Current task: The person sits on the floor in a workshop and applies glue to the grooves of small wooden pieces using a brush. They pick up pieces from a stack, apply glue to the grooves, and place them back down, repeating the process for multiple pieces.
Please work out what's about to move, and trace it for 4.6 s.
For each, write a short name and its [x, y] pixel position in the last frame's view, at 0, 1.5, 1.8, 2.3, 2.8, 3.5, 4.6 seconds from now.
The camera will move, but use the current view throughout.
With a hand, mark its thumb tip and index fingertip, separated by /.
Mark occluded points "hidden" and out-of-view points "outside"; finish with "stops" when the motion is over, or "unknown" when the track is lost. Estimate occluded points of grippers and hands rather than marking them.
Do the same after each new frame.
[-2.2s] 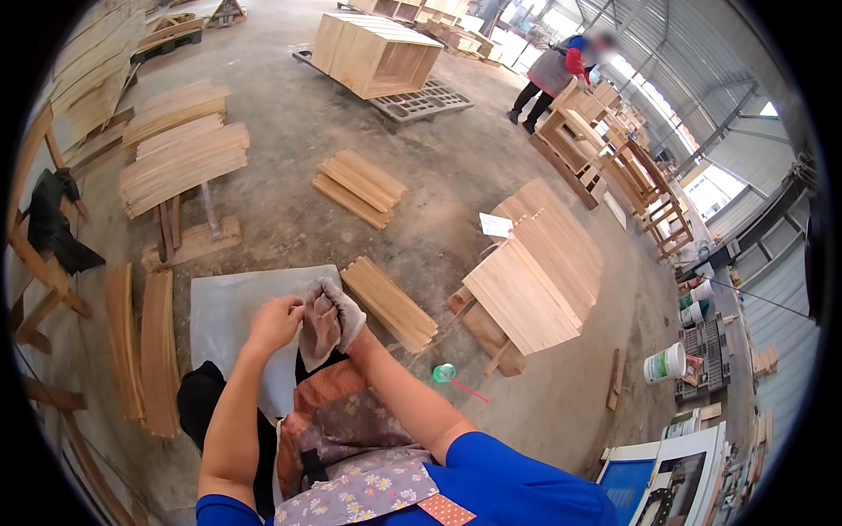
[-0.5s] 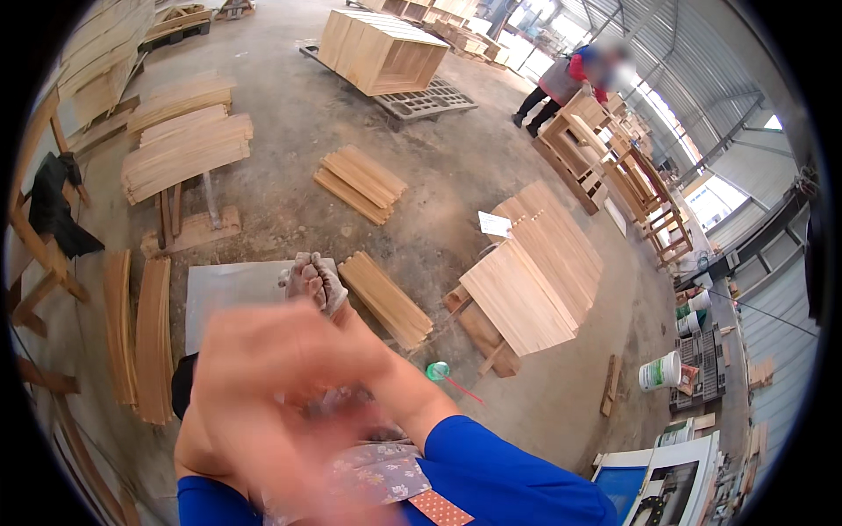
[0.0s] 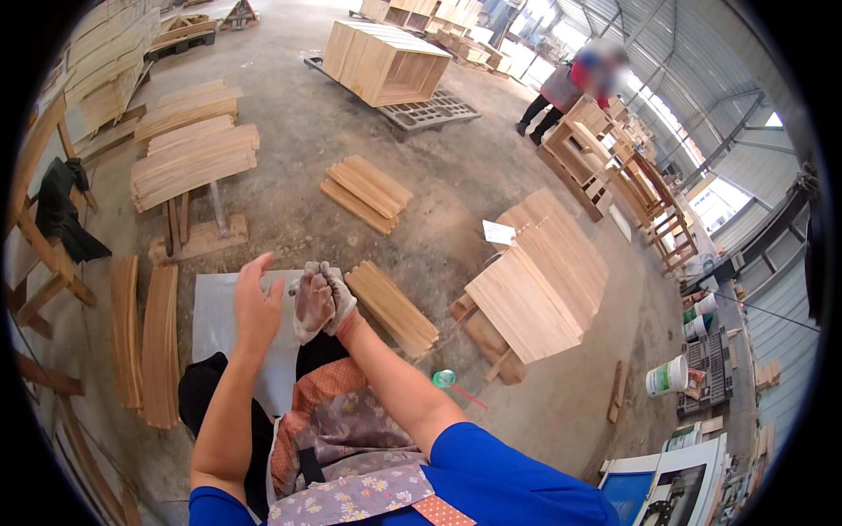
left hand: [287, 278]/[274, 257] [261, 264]/[258, 255] [284, 265]/[288, 264] [288, 274]/[295, 277] [281, 280]/[288, 276] [274, 260]/[289, 251] [227, 249]/[271, 236]
right hand: [324, 264]/[311, 271] [310, 277]/[300, 281] [305, 276]/[298, 277] [303, 279]/[298, 274] [280, 319]/[286, 316] [273, 333]/[279, 327] [263, 325]/[259, 331]

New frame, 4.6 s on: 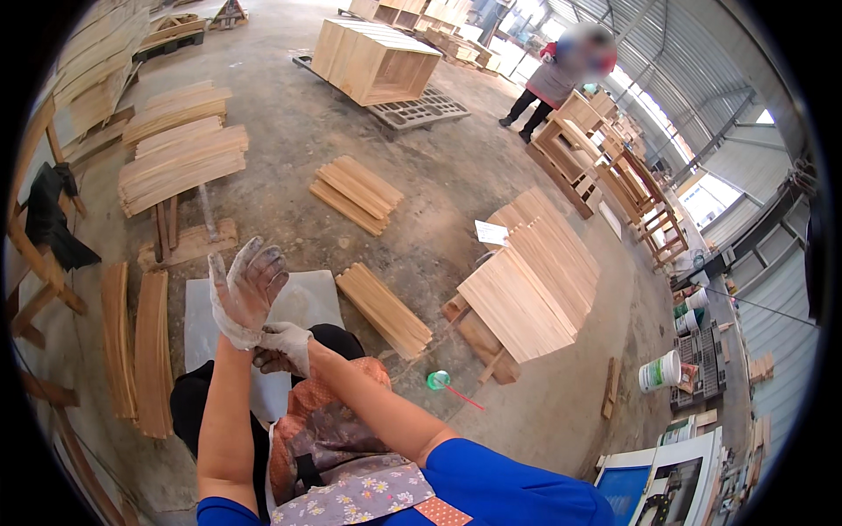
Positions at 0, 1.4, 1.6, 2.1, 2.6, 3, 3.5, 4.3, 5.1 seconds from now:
left hand: [213, 256]/[258, 241] [196, 254]/[241, 232] [195, 268]/[239, 246] [196, 265]/[232, 247] [141, 256]/[167, 237] [160, 270]/[177, 263] [206, 281]/[214, 281] [201, 280]/[210, 282] [214, 317]/[219, 322]
right hand: [252, 332]/[249, 338] [262, 328]/[267, 320] [247, 342]/[261, 322] [266, 315]/[275, 306] [251, 340]/[251, 340] [234, 338]/[235, 338] [233, 367]/[220, 357] [239, 355]/[243, 347] [255, 335]/[253, 329]

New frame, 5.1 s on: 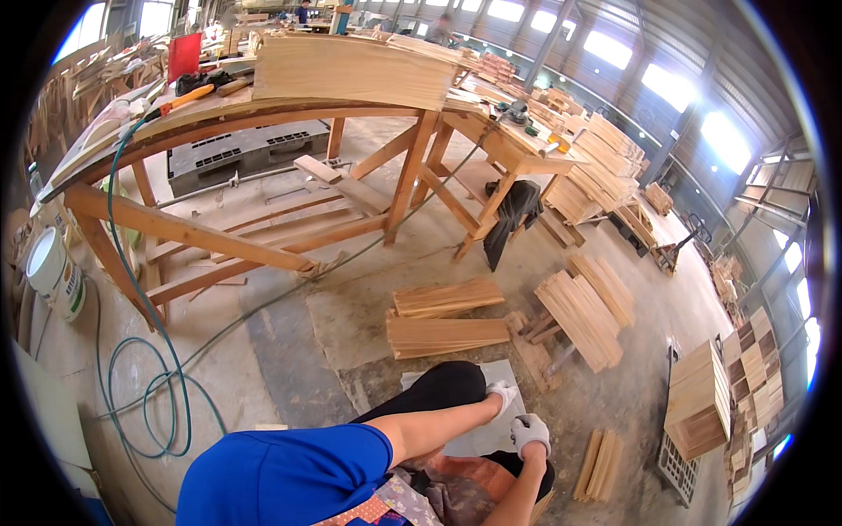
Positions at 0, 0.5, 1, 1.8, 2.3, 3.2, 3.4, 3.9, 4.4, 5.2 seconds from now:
wooden board with dovetail ends: [587, 464] [587, 464] [587, 464] [587, 464] [584, 462] [585, 462] [586, 449] [533, 439] [511, 459] [504, 463]
wooden board with dovetail ends: [519, 516] [519, 516] [519, 516] [519, 516] [519, 516] [519, 516] [519, 516] [519, 516] [523, 511] [493, 466]
left hand: [516, 389]/[509, 394] [519, 406]/[513, 408] [486, 428]/[485, 426] [473, 444]/[488, 427] [472, 447]/[486, 425] [469, 451]/[484, 426] [491, 447]/[484, 428] [517, 437]/[516, 436] [494, 445]/[498, 450] [489, 447]/[505, 447]
right hand: [517, 422]/[519, 420] [525, 434]/[524, 434] [583, 455]/[582, 450] [563, 508]/[568, 514] [561, 486]/[568, 496] [559, 476]/[562, 484] [560, 459]/[558, 467] [524, 518]/[529, 525] outside [511, 506]/[508, 507]

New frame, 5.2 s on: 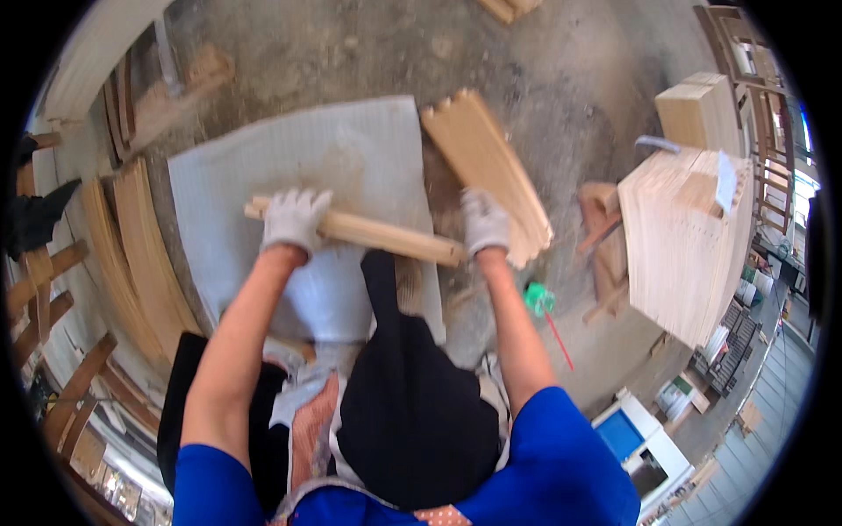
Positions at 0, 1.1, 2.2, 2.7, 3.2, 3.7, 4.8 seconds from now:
wooden board with dovetail ends: [358, 233] [355, 227] [337, 195] [337, 192] [295, 177] [163, 32] [402, 181]
wooden board with dovetail ends: [363, 225] [353, 220] [320, 191] [318, 188] [279, 180] [241, 180] [466, 320]
red-handled glue brush: [558, 338] [558, 338] [558, 338] [558, 338] [558, 338] [558, 338] [547, 315]
left hand: [321, 230]/[326, 195] [323, 222]/[321, 207] [309, 191]/[317, 153] [310, 183]/[314, 155] [284, 199]/[273, 182] unknown
right hand: [463, 200]/[463, 197] [494, 222]/[474, 214] [467, 164]/[446, 156] [460, 156]/[442, 153] [479, 202]/[467, 204] [483, 342]/[478, 343] [555, 308]/[547, 308]

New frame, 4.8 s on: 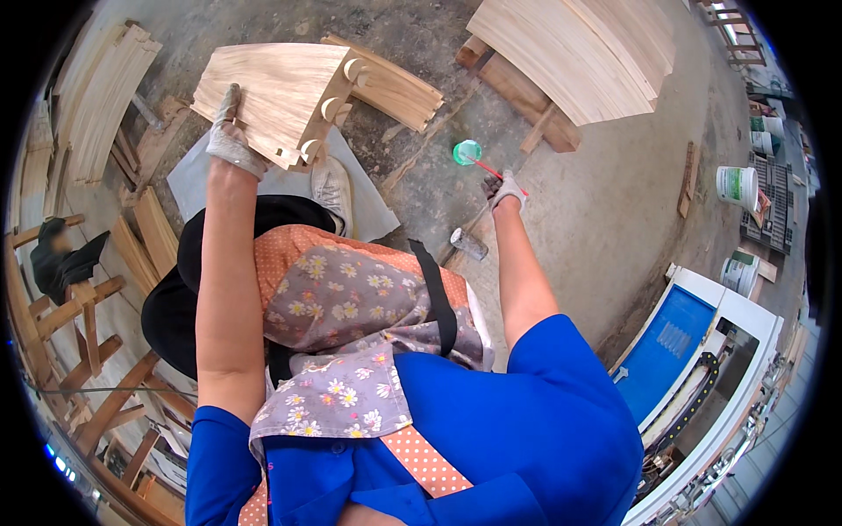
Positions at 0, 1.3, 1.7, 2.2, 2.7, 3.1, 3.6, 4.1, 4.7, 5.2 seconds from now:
wooden board with dovetail ends: [270, 96] [298, 94] [297, 90] [286, 76] [280, 77] [279, 75] [279, 74] [274, 72] stops
wooden board with dovetail ends: [313, 135] [337, 125] [343, 113] [335, 99] [333, 100] [330, 100] [330, 96] [324, 94] stops
red-handled glue brush: [493, 172] [497, 173] [503, 150] [448, 78] [438, 81] [439, 69] [415, 93] [428, 95] [420, 95] [382, 101]
left hand: [237, 86]/[259, 86] [260, 84]/[282, 87] [256, 85]/[279, 87] [243, 77]/[277, 73] [236, 80]/[264, 74] [236, 80]/[264, 74] stops
right hand: [508, 170]/[499, 172] [523, 185]/[515, 184] [538, 180]/[530, 177] [550, 132]/[535, 104] [539, 129]/[527, 102] [544, 118]/[533, 92] [523, 127]/[508, 101] [530, 134]/[514, 111] [534, 137]/[517, 107] [511, 139]/[494, 112]

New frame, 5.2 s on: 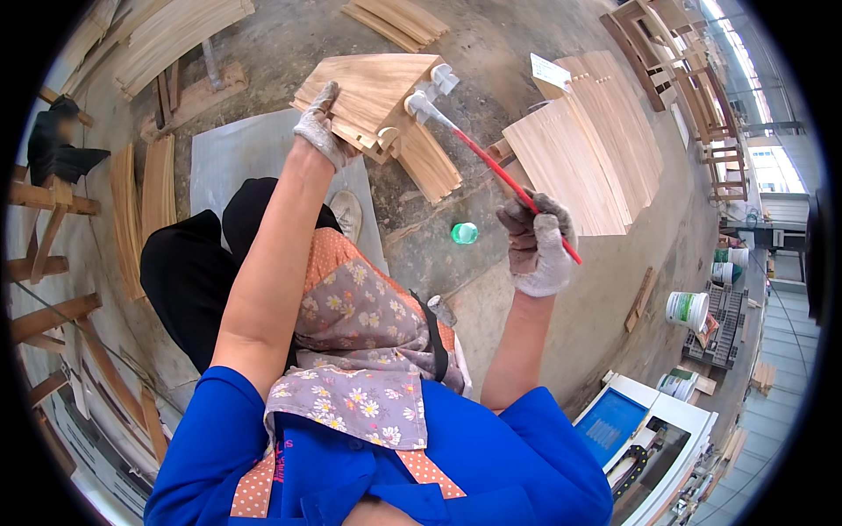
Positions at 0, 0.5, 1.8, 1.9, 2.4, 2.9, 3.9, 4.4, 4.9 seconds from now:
red-handled glue brush: [497, 170] [501, 185] [475, 169] [478, 171] [489, 180] [494, 180] [498, 185] [494, 172] [481, 169]
right hand: [550, 222]/[544, 203] [559, 228]/[551, 210] [538, 199]/[518, 192] [534, 199]/[514, 192] [546, 202]/[529, 197] [557, 206]/[536, 201] [555, 200]/[536, 195] [552, 194]/[532, 189] [533, 200]/[515, 193]

